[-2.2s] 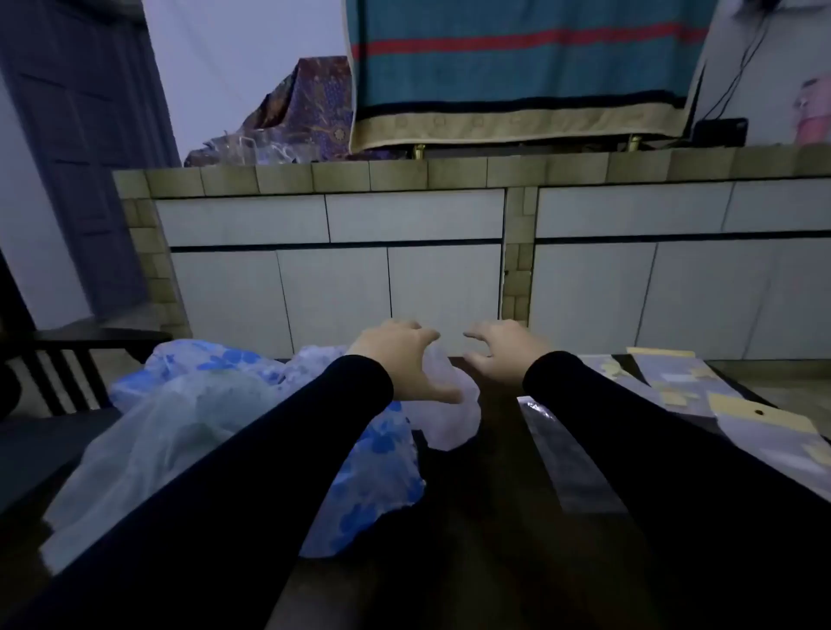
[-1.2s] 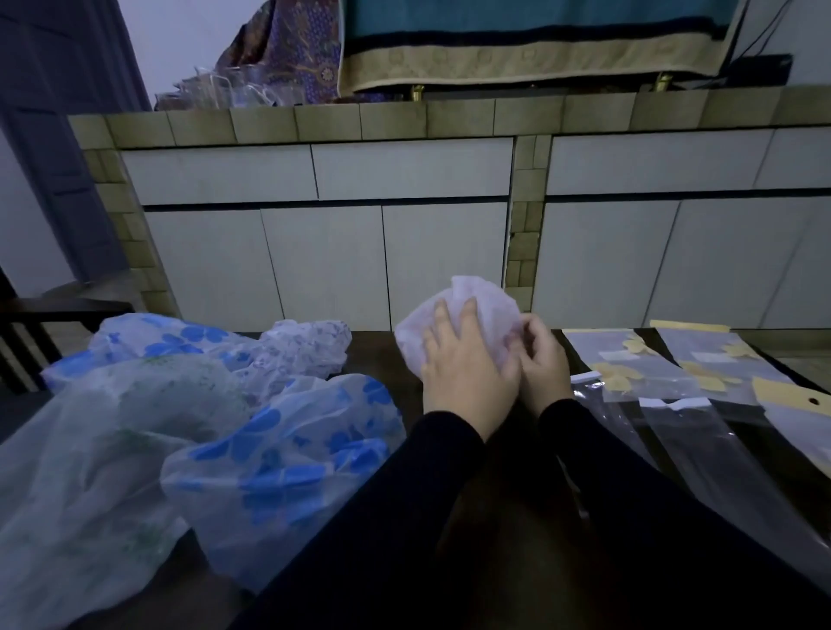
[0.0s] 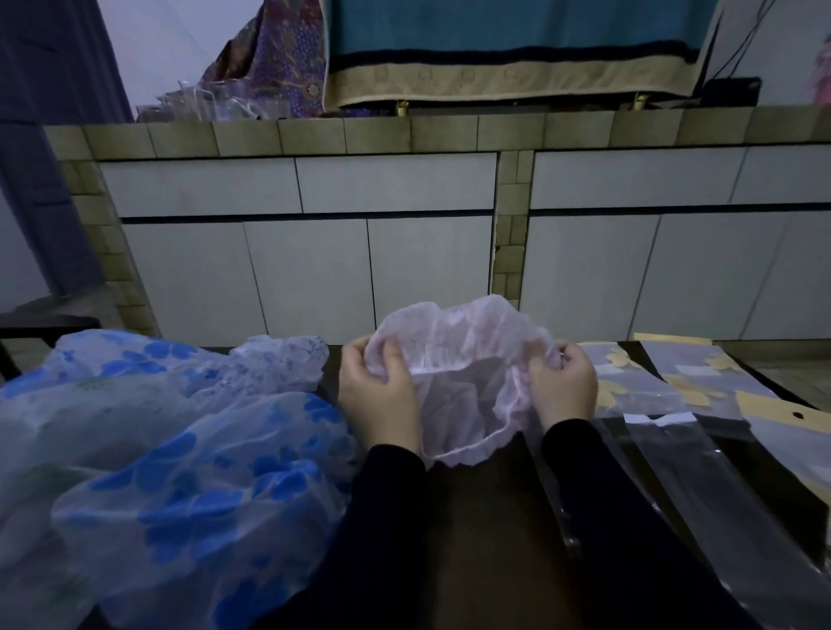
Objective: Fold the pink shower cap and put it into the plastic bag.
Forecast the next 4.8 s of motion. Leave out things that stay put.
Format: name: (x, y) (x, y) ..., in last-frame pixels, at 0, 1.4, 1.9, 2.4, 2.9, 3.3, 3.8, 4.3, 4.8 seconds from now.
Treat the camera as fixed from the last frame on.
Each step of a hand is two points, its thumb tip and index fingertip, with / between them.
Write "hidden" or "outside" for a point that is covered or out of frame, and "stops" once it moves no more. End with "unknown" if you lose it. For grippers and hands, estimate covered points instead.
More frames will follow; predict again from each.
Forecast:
pink shower cap: (464, 377) (490, 379) (502, 422) (488, 411) (498, 433) (487, 434) (488, 446) (477, 418) (468, 411)
left hand: (390, 335)/(388, 343) (409, 329)/(399, 328) (434, 336)/(454, 341) (408, 362)/(405, 363) (416, 357)/(427, 350) (399, 354)/(392, 340) (438, 402)/(446, 402) (423, 402)/(410, 375) (436, 413)/(429, 408)
right hand: (533, 342)/(535, 349) (538, 297)/(535, 316) (516, 327)/(502, 329) (521, 334)/(520, 335) (478, 343)/(481, 330) (498, 332)/(511, 319) (470, 398)/(473, 410) (464, 416)/(482, 406) (502, 424)/(490, 390)

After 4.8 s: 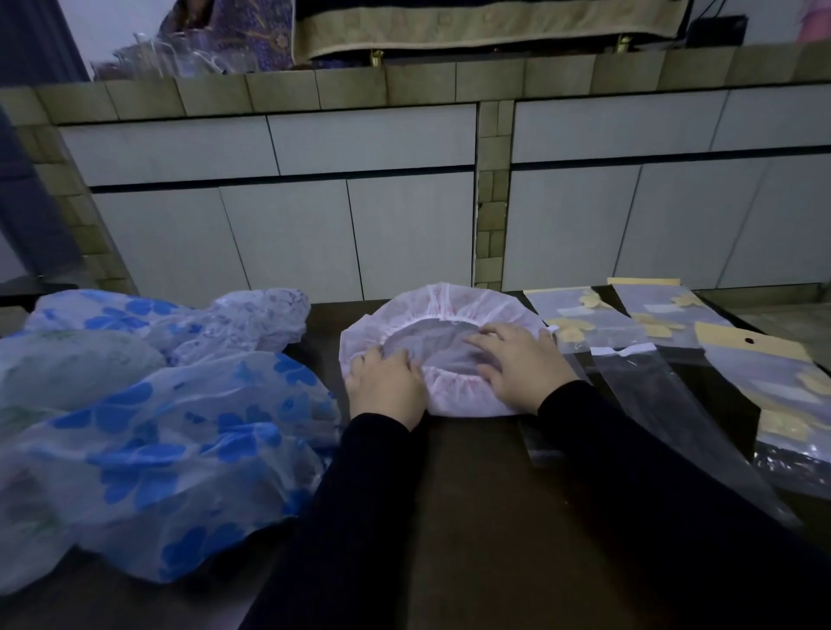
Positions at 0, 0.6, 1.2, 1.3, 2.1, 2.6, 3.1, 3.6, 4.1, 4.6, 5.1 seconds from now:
pink shower cap: (444, 351) (450, 353) (458, 366) (457, 366) (431, 354) (436, 333) (449, 306) (482, 298) (456, 338) (454, 347) (453, 354)
left hand: (413, 353)/(408, 351) (446, 385)/(404, 343) (451, 312)/(454, 295) (448, 320)/(444, 303) (399, 319)/(379, 295) (400, 346)/(416, 344) (407, 297)/(402, 294) (405, 326)/(393, 284) (372, 353)/(359, 337) (386, 336)/(369, 333) (415, 317)/(400, 314)
right hand: (476, 361)/(466, 332) (473, 367)/(482, 334) (468, 304)/(472, 293) (462, 310)/(466, 295) (417, 352)/(413, 322) (461, 381)/(449, 351) (496, 307)/(488, 299) (548, 289)/(535, 292) (522, 311)/(526, 320) (516, 321)/(507, 317) (486, 310)/(488, 314)

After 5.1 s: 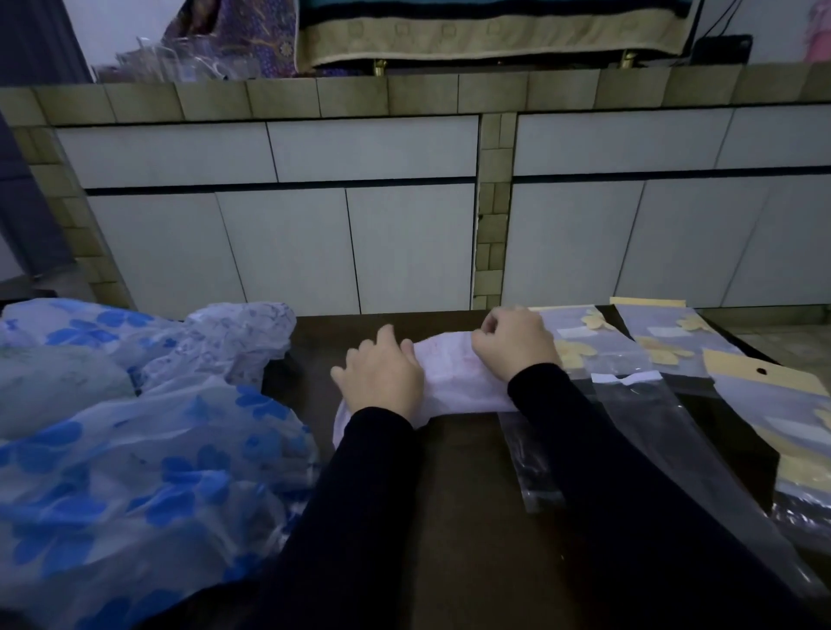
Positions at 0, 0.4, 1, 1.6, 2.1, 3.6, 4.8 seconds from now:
pink shower cap: (444, 377) (447, 387) (443, 377) (413, 384) (420, 388) (411, 373) (397, 354)
left hand: (404, 337)/(389, 332) (405, 358)/(391, 363) (390, 340)/(382, 343) (414, 381)/(412, 364) (431, 398)/(412, 357) (391, 370)/(394, 365) (423, 387)/(417, 383)
right hand: (480, 330)/(483, 334) (475, 352)/(465, 343) (467, 323)/(475, 312) (418, 381)/(408, 346) (421, 352)/(418, 333) (439, 406)/(415, 393) (439, 389)/(451, 394)

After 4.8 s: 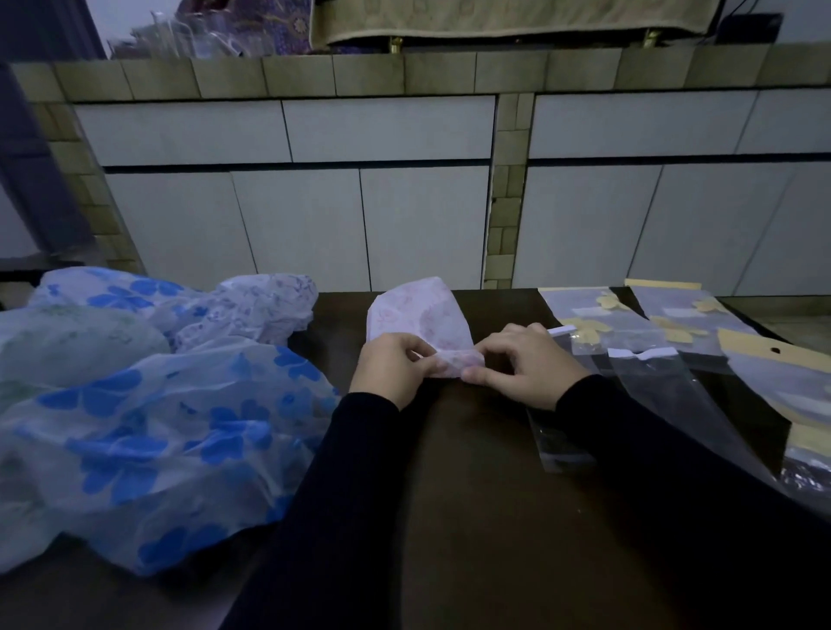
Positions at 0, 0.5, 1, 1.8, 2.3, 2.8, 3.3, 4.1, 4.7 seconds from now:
pink shower cap: (419, 326) (422, 330) (425, 327) (434, 330) (438, 327) (440, 329) (442, 330) (442, 326) (452, 335)
left hand: (444, 358)/(437, 355) (441, 363)/(428, 366) (461, 379)/(443, 365) (442, 357)/(431, 352) (451, 372)/(440, 360) (441, 357)/(436, 357) (439, 349)/(433, 349) (435, 356)/(433, 354) (436, 347)/(434, 346)
right hand: (461, 360)/(471, 366) (463, 343)/(473, 352) (464, 363)/(465, 358) (476, 352)/(476, 354) (468, 367)/(472, 358) (481, 354)/(481, 358) (481, 344)/(473, 341) (476, 348)/(476, 354) (475, 346)/(469, 352)

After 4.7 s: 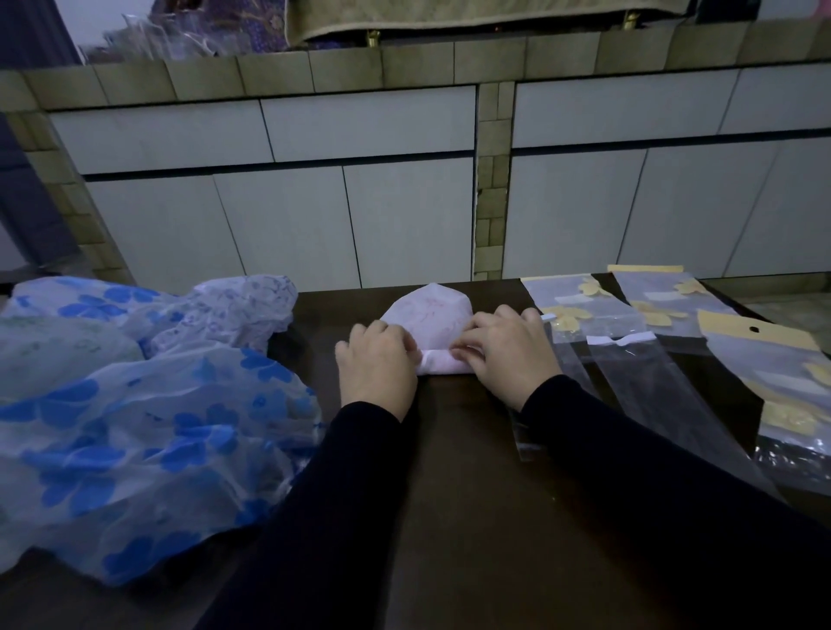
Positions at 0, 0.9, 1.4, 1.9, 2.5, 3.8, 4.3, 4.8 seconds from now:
pink shower cap: (430, 329) (426, 327) (434, 333) (430, 330) (436, 334) (446, 339) (446, 348) (436, 354)
right hand: (452, 339)/(448, 344) (449, 354)/(453, 356) (461, 337)/(463, 345) (451, 344)/(450, 338) (463, 338)/(467, 348) (460, 343)/(459, 336) (458, 337)/(461, 344) (449, 335)/(448, 334)

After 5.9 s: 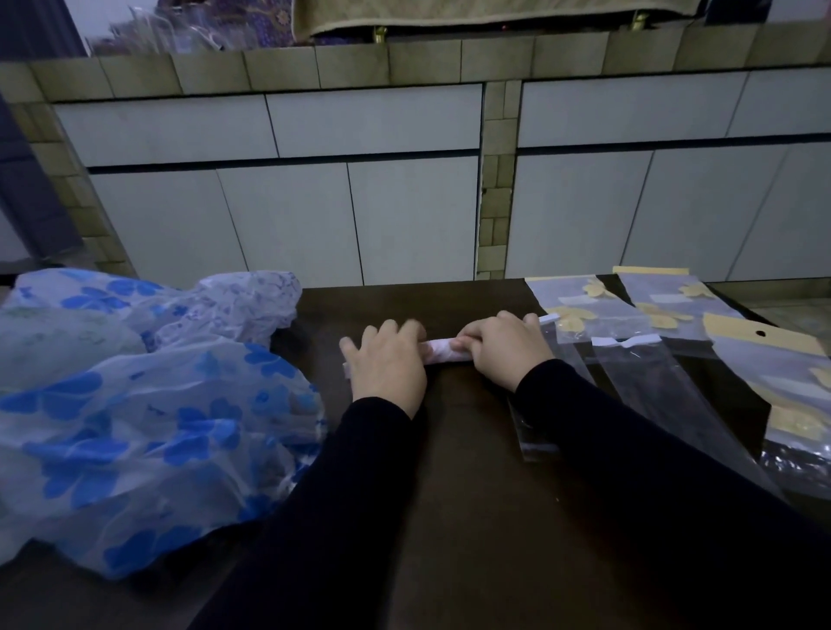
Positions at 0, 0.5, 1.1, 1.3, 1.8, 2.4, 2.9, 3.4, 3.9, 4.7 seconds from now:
pink shower cap: (440, 351) (433, 349) (440, 348) (439, 348) (427, 342) (410, 325) (409, 329) (406, 323) (403, 338) (426, 351)
narrow clear plastic bag: (539, 403) (539, 403) (539, 403) (539, 403) (557, 400) (546, 274) (487, 359) (467, 356) stops
left hand: (422, 342)/(423, 332) (414, 341)/(421, 334) (446, 344)/(429, 339) (449, 350)/(434, 339) (436, 336)/(428, 330) (416, 322)/(405, 314) (413, 323)/(404, 313) (417, 314)/(409, 303) (411, 330)/(405, 321) (448, 345)/(428, 324)
right hand: (454, 328)/(451, 336) (445, 332)/(443, 331) (454, 350)/(445, 334) (455, 340)/(444, 334) (498, 359)/(531, 354) (510, 282)/(496, 302) (487, 338)/(494, 343) (446, 350)/(437, 344) (458, 353)/(451, 337) (451, 352)/(444, 332)

